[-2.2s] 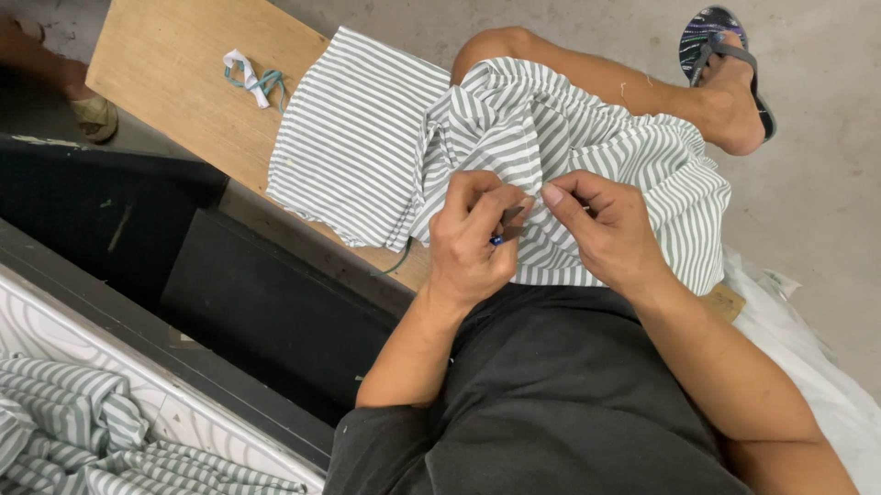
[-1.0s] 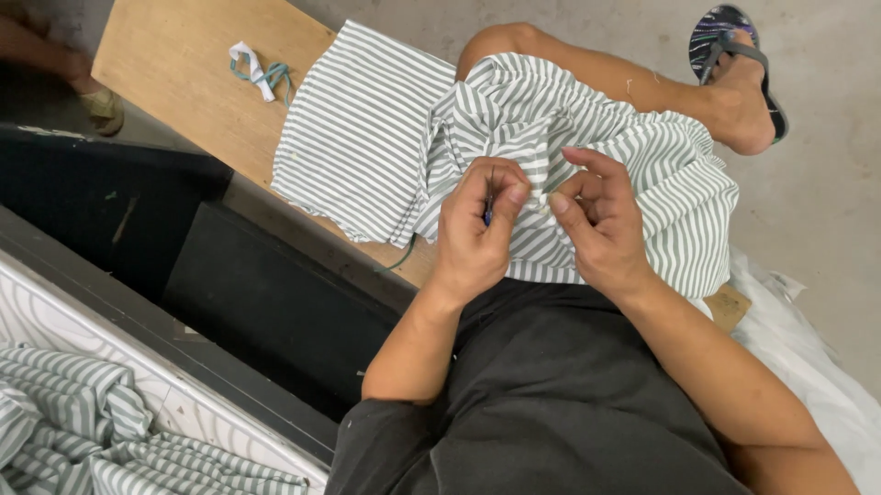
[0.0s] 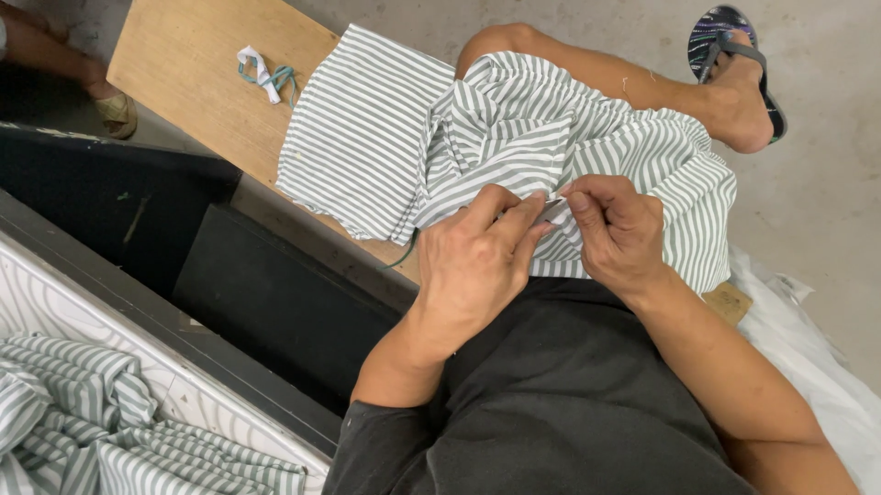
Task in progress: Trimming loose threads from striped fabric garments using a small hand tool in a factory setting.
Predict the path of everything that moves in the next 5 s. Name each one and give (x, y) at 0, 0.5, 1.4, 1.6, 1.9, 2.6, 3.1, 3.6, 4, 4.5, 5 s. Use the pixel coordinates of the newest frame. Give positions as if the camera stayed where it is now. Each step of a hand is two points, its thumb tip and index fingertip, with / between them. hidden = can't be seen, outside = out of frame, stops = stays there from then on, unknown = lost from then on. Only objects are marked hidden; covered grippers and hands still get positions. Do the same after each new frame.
grey-and-white striped garment: (578, 165) (577, 163) (562, 170) (559, 169) (568, 165) stops
blue-handled thread snips: (537, 220) (490, 142) (473, 156) (478, 149) (475, 140) (520, 225) (527, 221) stops
left hand: (544, 224)/(541, 200) (512, 159)/(537, 106) (506, 171)/(492, 171) (511, 160)/(514, 166) (509, 150)/(499, 158) (551, 210)/(537, 168) (552, 209)/(539, 172) (553, 210)/(542, 175) stops
right hand: (581, 186)/(571, 187) (574, 214)/(570, 207) (586, 211)/(583, 184) (659, 114)/(640, 136) (540, 178)/(535, 174) (579, 167)/(567, 163) (576, 171)/(562, 168) (572, 173)/(561, 174) (570, 174)/(558, 175) (569, 168)/(555, 173) (573, 170)/(564, 176)

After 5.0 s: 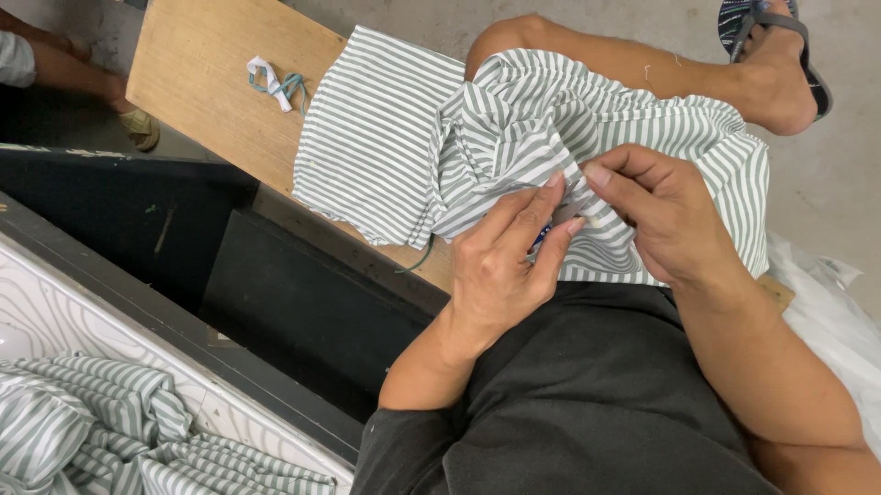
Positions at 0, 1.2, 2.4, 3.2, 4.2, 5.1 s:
grey-and-white striped garment: (589, 162) (587, 163) (587, 163) (584, 162) (600, 169) (604, 202)
blue-handled thread snips: (548, 228) (543, 236) (544, 234) (538, 233) (488, 207) (455, 177)
left hand: (577, 216)/(560, 180) (572, 225)/(558, 186) (568, 224)/(556, 186) (565, 221)/(553, 186) (525, 206)/(511, 158) (485, 170)/(495, 160)
right hand: (592, 172)/(583, 178) (593, 179)/(582, 179) (590, 184)/(578, 181) (582, 175)/(572, 178) (575, 174)/(568, 176) (588, 198)/(586, 188)

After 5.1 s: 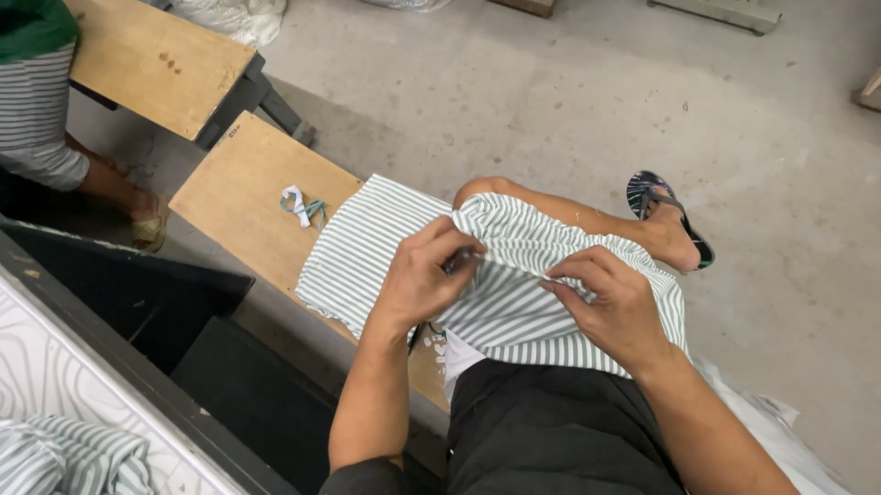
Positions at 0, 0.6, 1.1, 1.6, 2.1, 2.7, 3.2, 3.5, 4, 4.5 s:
grey-and-white striped garment: (557, 282) (556, 274) (553, 274) (550, 266) (551, 267) (544, 263) stops
blue-handled thread snips: (456, 260) (459, 291) (461, 291) (471, 288) (466, 283) (511, 318) stops
left hand: (476, 258)/(484, 249) (470, 258)/(475, 264) (479, 267)/(483, 269) (502, 274)/(509, 275) (500, 291)/(477, 244) (538, 304)/(521, 272) stops
right hand: (546, 282)/(545, 272) (575, 304)/(581, 320) (589, 286)/(588, 300) (523, 298)/(517, 294) (541, 282)/(531, 287) (543, 268)/(534, 275) stops

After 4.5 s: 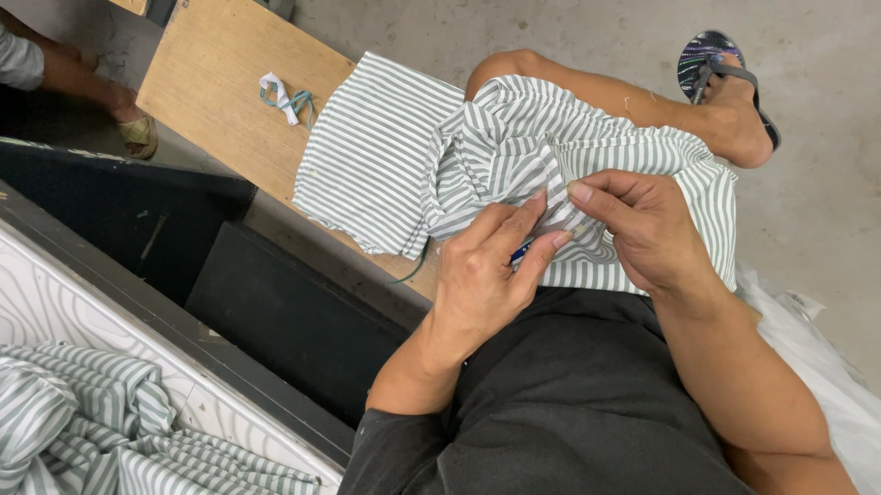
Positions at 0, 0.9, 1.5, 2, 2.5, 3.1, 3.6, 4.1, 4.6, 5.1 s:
blue-handled thread snips: (529, 246) (530, 244) (483, 250) (531, 245) (508, 215) (512, 240) (510, 235) (515, 238) (480, 222) (491, 178)
left hand: (564, 236)/(546, 198) (565, 232)/(543, 198) (540, 235)/(509, 202) (545, 210)/(549, 202) (491, 202)/(515, 185) (550, 221)/(533, 202) (531, 209)/(527, 209) (544, 210)/(540, 210) (490, 187)/(495, 191) (519, 168)/(528, 154)
right hand: (569, 185)/(561, 191) (566, 184)/(558, 193) (571, 186)/(561, 190) (561, 195)/(551, 198) (561, 198)/(556, 206) (563, 185)/(564, 175) (563, 193)/(574, 157) (560, 191)/(569, 160) (564, 184)/(568, 158) (588, 201)/(574, 166)

